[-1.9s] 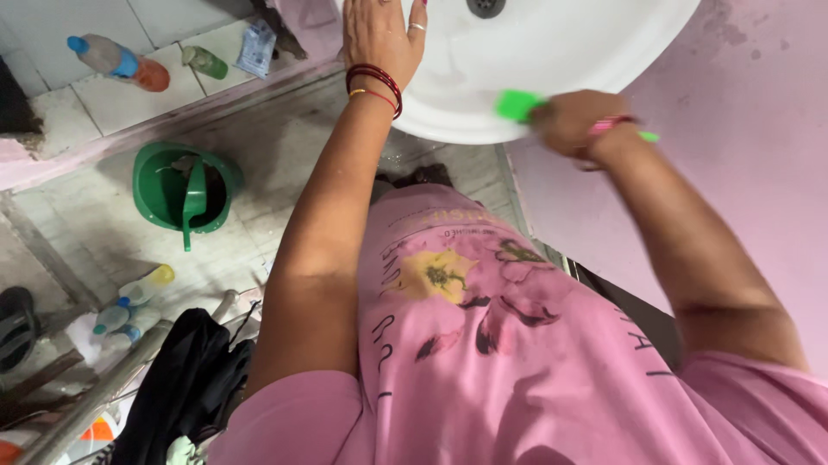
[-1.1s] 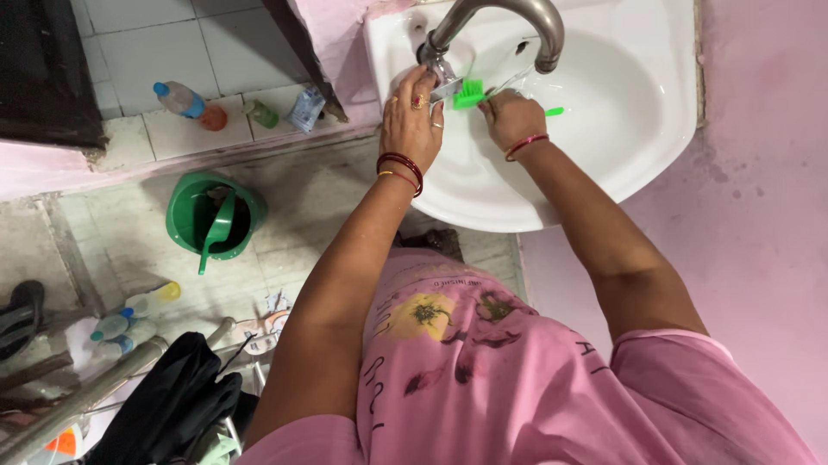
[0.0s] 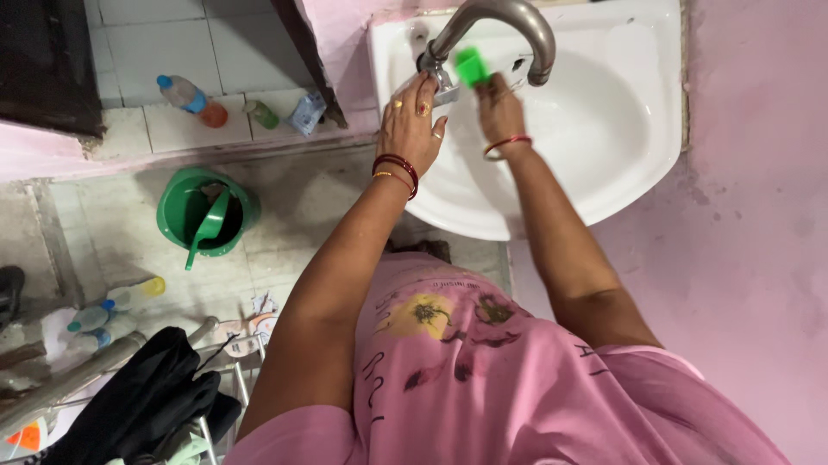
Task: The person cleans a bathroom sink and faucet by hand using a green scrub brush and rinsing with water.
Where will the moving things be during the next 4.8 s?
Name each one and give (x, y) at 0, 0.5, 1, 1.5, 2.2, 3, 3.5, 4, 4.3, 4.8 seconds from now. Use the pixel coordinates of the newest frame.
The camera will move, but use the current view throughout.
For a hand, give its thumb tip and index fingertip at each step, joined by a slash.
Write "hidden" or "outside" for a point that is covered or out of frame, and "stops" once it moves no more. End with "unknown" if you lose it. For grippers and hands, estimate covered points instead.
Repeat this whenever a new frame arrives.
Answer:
green scrub brush: (475, 72) (502, 67) (522, 44) (480, 62) (472, 69) (465, 48) (480, 37) (454, 58) (435, 69) (505, 36)
left hand: (442, 118)/(432, 74) (439, 105)/(433, 83) (436, 105)/(429, 83) (432, 105)/(426, 73) (434, 108)/(414, 53) (427, 97)/(422, 55) (429, 106)/(422, 59) (439, 110)/(406, 54) (430, 97)/(410, 71) (440, 106)/(423, 77)
right hand: (491, 84)/(493, 83) (507, 74)/(510, 79) (522, 62)/(521, 69) (497, 74)/(494, 76) (476, 74)/(481, 81) (479, 46)/(482, 55) (485, 50)/(484, 56) (466, 62)/(473, 64) (447, 72)/(459, 73) (510, 51)/(518, 48)

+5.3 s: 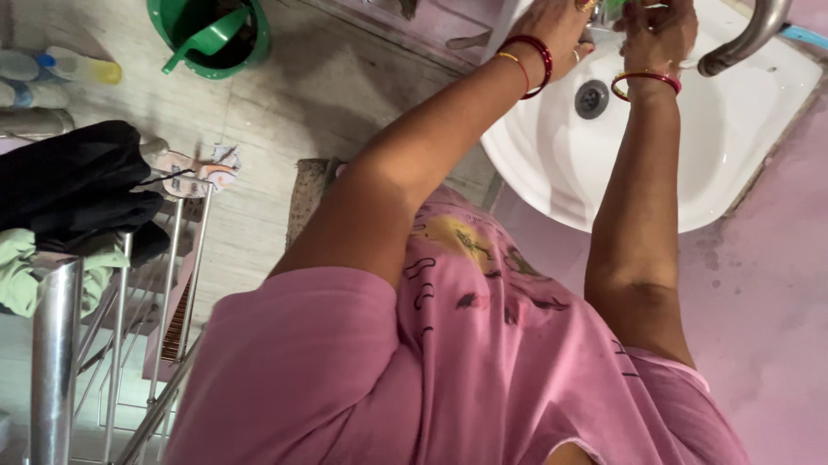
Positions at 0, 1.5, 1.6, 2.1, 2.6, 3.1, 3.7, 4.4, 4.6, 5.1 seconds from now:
green scrub brush: (616, 9) hidden hidden hidden (641, 59) (606, 40) (715, 57) (702, 80) (767, 113) (722, 55)
left hand: (588, 46)/(590, 5) (577, 39)/(597, 6) (582, 47)/(604, 12) (577, 59)/(600, 22) (583, 53)/(602, 16) (580, 45)/outside (585, 46)/outside (582, 56)/outside stops
right hand: (637, 15)/(653, 10) (666, 56)/(664, 68) (645, 55)/(642, 69) (647, 58)/(649, 69) (634, 78)/(643, 87) (623, 53)/(626, 64) (707, 56)/(707, 71) (715, 97)/(719, 109) (753, 109)/(750, 126) (721, 62)/(719, 70)

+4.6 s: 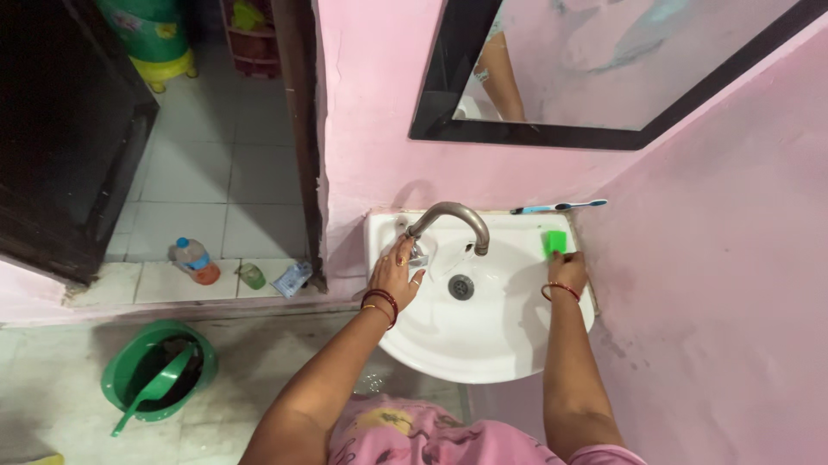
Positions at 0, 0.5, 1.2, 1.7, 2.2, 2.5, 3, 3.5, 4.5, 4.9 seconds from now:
green scrub brush: (555, 245) (505, 232) (532, 239) (511, 245) (548, 265) (575, 311) (573, 312) (554, 265) (433, 237) (432, 242)
right hand: (546, 247)/(555, 256) (507, 235)/(511, 238) (530, 244)/(537, 246) (524, 252)/(526, 256) (554, 271)/(558, 275) (575, 313)/(583, 310) (571, 321)/(581, 320) (561, 281)/(567, 279) (444, 251)/(448, 251) (442, 253)/(448, 256)

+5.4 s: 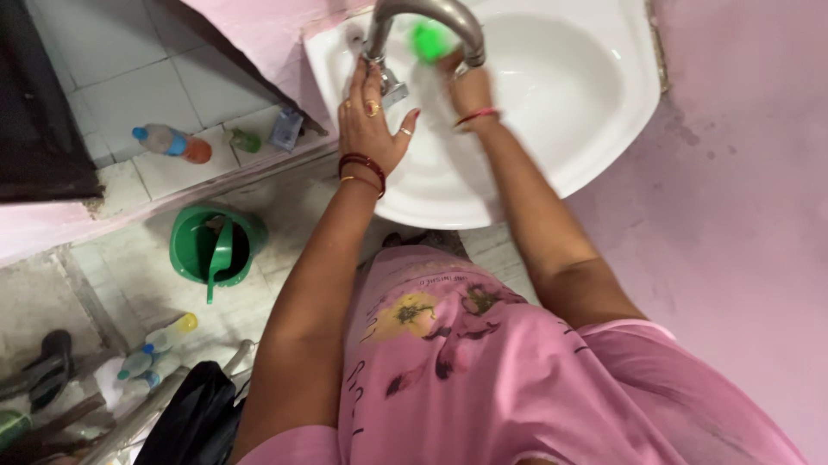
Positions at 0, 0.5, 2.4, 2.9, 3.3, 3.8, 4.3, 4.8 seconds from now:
green scrub brush: (433, 45) (451, 83) hidden (439, 99) stops
right hand: (459, 51)/(462, 52) (460, 91)/(465, 90) unknown

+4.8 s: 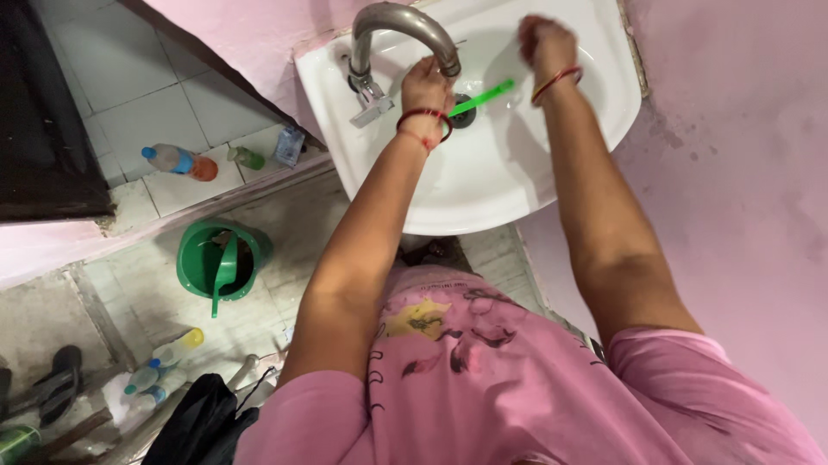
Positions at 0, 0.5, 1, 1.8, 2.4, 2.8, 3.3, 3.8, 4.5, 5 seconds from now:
green scrub brush: (468, 105) (468, 105) (449, 132) (418, 127) (451, 68) (454, 79) (430, 95) (460, 70) (424, 90) (451, 69)
left hand: (442, 61)/(449, 61) (422, 158)/(428, 164) (422, 202)/(413, 200) stops
right hand: (539, 24)/(525, 22) (449, 38)/(438, 50) (474, 125)/(472, 119) (452, 125)/(444, 117) (497, 75)/(493, 80) (501, 77)/(496, 77) (476, 84)/(481, 82) (506, 78)/(505, 78) (476, 82)/(477, 86) (500, 68)/(497, 67)

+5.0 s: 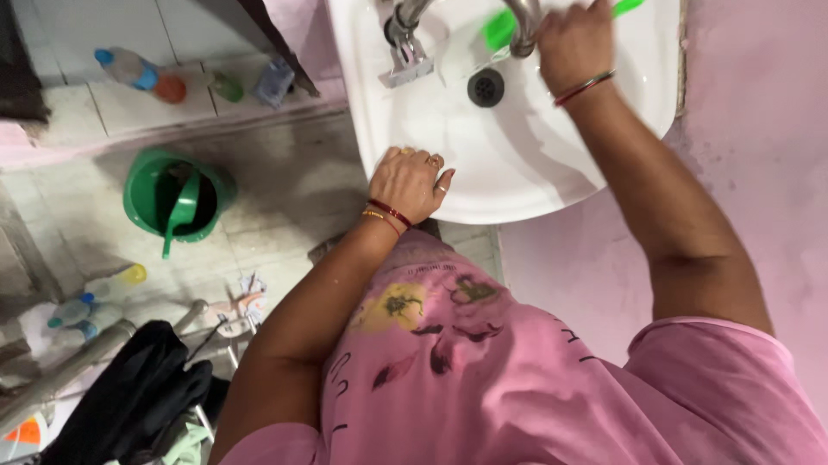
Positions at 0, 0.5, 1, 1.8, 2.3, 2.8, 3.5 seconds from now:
green scrub brush: (530, 26) (511, 48) (520, 33) (527, 77) (525, 34) (625, 29) (529, 69)
right hand: (553, 35)/(550, 33) (522, 42)/(533, 44) (550, 45)/(550, 44) (548, 85)/(534, 78) (551, 50)/(555, 56) (560, 31)/(554, 30) (535, 79)/(538, 82)

